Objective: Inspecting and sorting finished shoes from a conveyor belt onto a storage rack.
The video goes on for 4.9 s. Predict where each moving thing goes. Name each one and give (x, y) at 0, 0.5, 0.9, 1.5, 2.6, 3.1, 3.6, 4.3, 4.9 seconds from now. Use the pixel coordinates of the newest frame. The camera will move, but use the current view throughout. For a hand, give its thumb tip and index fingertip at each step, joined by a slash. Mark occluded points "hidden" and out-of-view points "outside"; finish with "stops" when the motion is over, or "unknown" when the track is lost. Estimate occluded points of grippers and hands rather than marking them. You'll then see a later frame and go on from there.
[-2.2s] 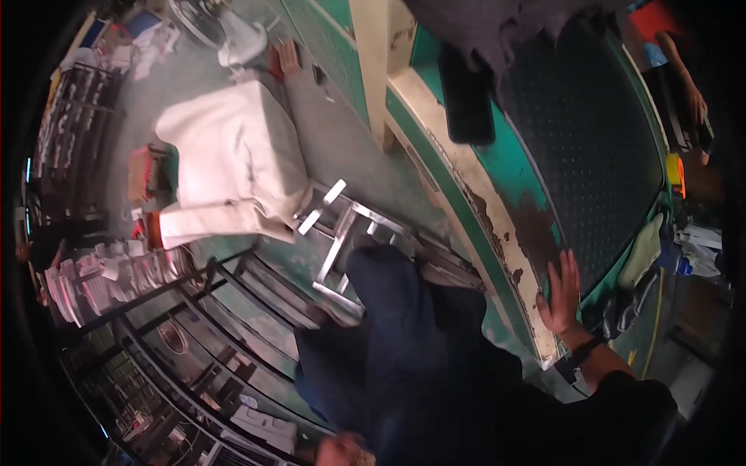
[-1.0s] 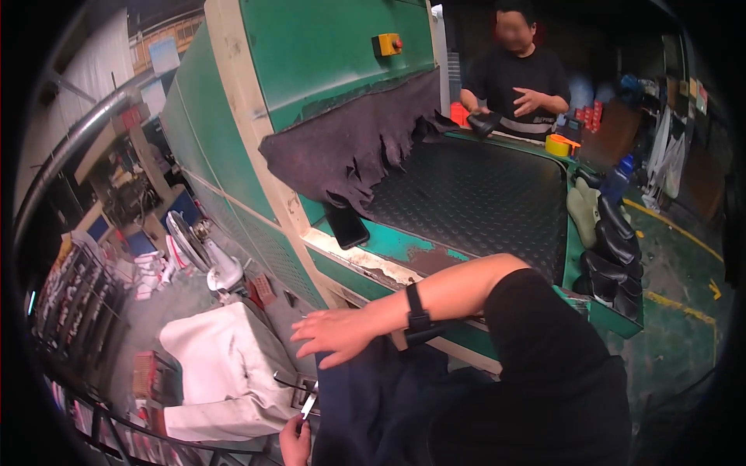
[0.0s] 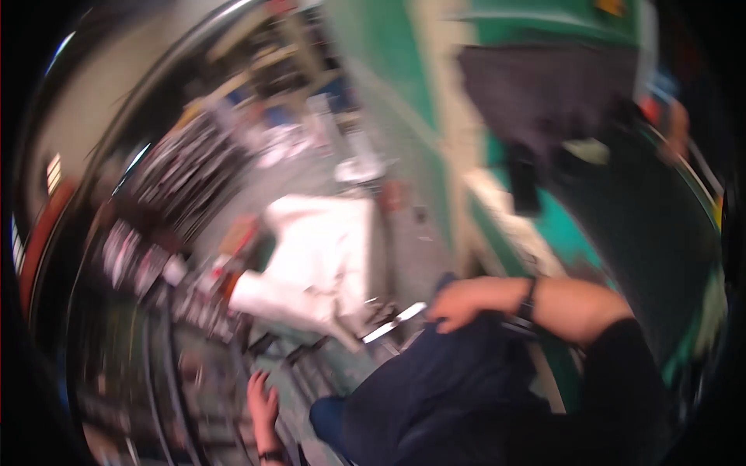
T-shaped metal tool: (394, 323) (394, 323) (394, 323) (394, 323) (397, 328) (394, 364) (396, 364) (401, 361) hidden
left hand: (274, 391)/(267, 374) (250, 382)/(243, 367) (277, 351)/(273, 332) (290, 354)/(290, 334) (189, 376)/(172, 372) unknown
right hand: (444, 333)/(435, 323) (431, 352)/(417, 342) (341, 372)/(330, 366) (341, 378)/(337, 384) (394, 314)/(401, 310) (413, 346)/(419, 346) (412, 354)/(420, 354) (414, 350)/(418, 347) (397, 341)/(400, 330)

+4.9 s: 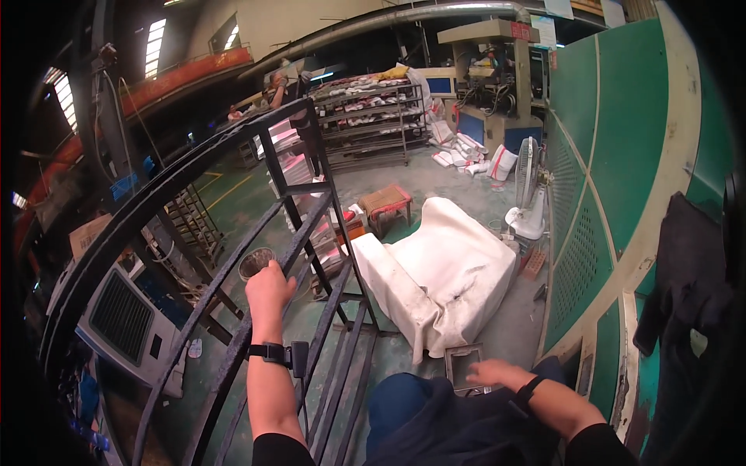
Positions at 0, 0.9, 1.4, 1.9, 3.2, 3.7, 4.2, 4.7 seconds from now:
black slip-on shoe: (697, 361) (697, 361) (697, 361) (697, 361) (559, 411) (475, 418) (468, 410) (465, 406)
pale green shoe last: (705, 349) (705, 349) (705, 349) (705, 349) hidden (471, 387) hidden hidden
left hand: (293, 281)/(275, 275) (457, 441)/(458, 439) (458, 422)/(467, 409) (441, 418)/(447, 405) (537, 422)/(551, 381) (470, 413)/(457, 405) (465, 404)/(455, 399) (465, 370)/(471, 380)

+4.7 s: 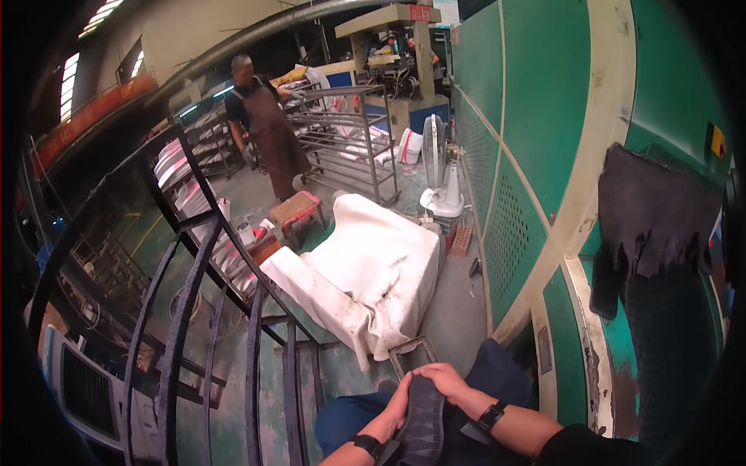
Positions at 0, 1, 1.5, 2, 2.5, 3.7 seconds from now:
black slip-on shoe: (422, 419) (429, 420) (424, 426) (424, 430) (433, 421) (289, 450)
left hand: (412, 375)/(423, 380) (418, 376)/(432, 380) (415, 387)/(432, 384) (414, 390)/(433, 385) (416, 430)/(433, 428) outside/(283, 434)
right hand: (424, 371)/(416, 374) (425, 386)/(416, 392) (421, 391)/(413, 398) (424, 392)/(415, 398) (448, 355)/(426, 361) (412, 320)/(391, 326)

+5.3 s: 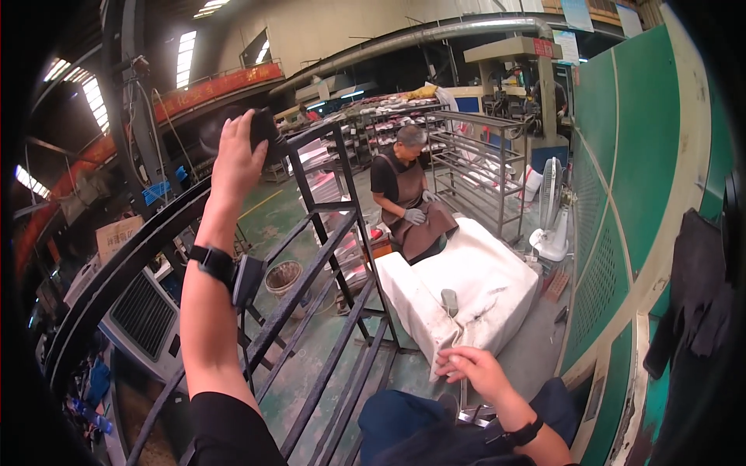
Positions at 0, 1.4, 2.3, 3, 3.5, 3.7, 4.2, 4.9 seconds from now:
black slip-on shoe: hidden hidden (682, 379) (545, 447) (474, 439) (464, 439) stops
left hand: (263, 138)/(247, 105) (347, 268)/(340, 241) (453, 412)/(463, 399) (507, 460)/(533, 402) (464, 423)/(471, 423) (457, 423)/(457, 421) (479, 383)/(486, 389) (464, 398)/(481, 399)
right hand: (453, 358)/(441, 354) (701, 350)/(704, 349) (686, 353)/(705, 345) (632, 405)/(609, 384) (522, 393)/(512, 397) (512, 394)/(500, 399) (481, 394)/(470, 396) (471, 400)/(464, 399)

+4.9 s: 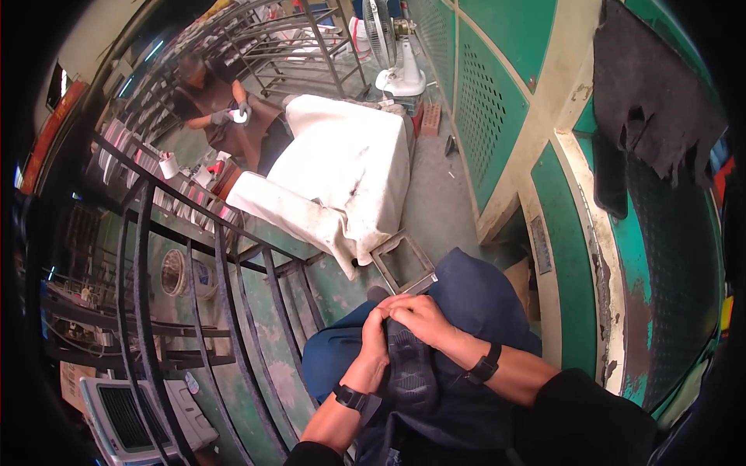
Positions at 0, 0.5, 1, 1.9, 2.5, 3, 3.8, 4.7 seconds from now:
black slip-on shoe: (410, 361) (404, 341) (408, 351) (277, 387) (306, 359) hidden hidden hidden
left hand: (385, 311)/(406, 298) (373, 351)/(407, 347) (378, 373)/(394, 352) (296, 449)/(264, 394) (357, 392)/(310, 368) unknown
right hand: (393, 312)/(385, 313) (411, 263)/(389, 267) (416, 263)/(395, 264) (345, 208)/(340, 213) (314, 351)/(300, 321) (268, 401)/(241, 384) (601, 173)/(589, 162) (639, 163)/(664, 156)

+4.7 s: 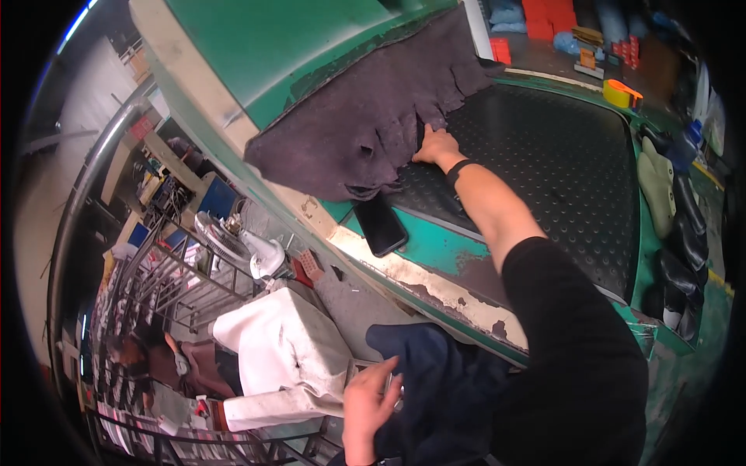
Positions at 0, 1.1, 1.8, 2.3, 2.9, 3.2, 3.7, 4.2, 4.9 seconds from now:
black slip-on shoe: hidden (415, 331) (397, 429) (399, 422) (390, 433) (382, 426) (383, 433) (390, 435) outside
pale green shoe last: hidden (347, 351) hidden hidden hidden hidden hidden hidden (290, 428)
left hand: (396, 376)/(390, 360) (386, 426)/(356, 371) (374, 445)/(380, 431) (353, 395)/(365, 389) (355, 410)/(362, 399) (350, 418)/(358, 405) (373, 452)/(386, 432) (391, 454)/(405, 436) outside
right hand: (416, 161)/(429, 126) (425, 252)/(383, 263) (361, 385)/(360, 387) (359, 401)/(360, 408) (355, 417)/(354, 421) (338, 393)/(343, 407) (330, 393)/(336, 408) (339, 398)/(346, 410) (338, 397)/(335, 425)

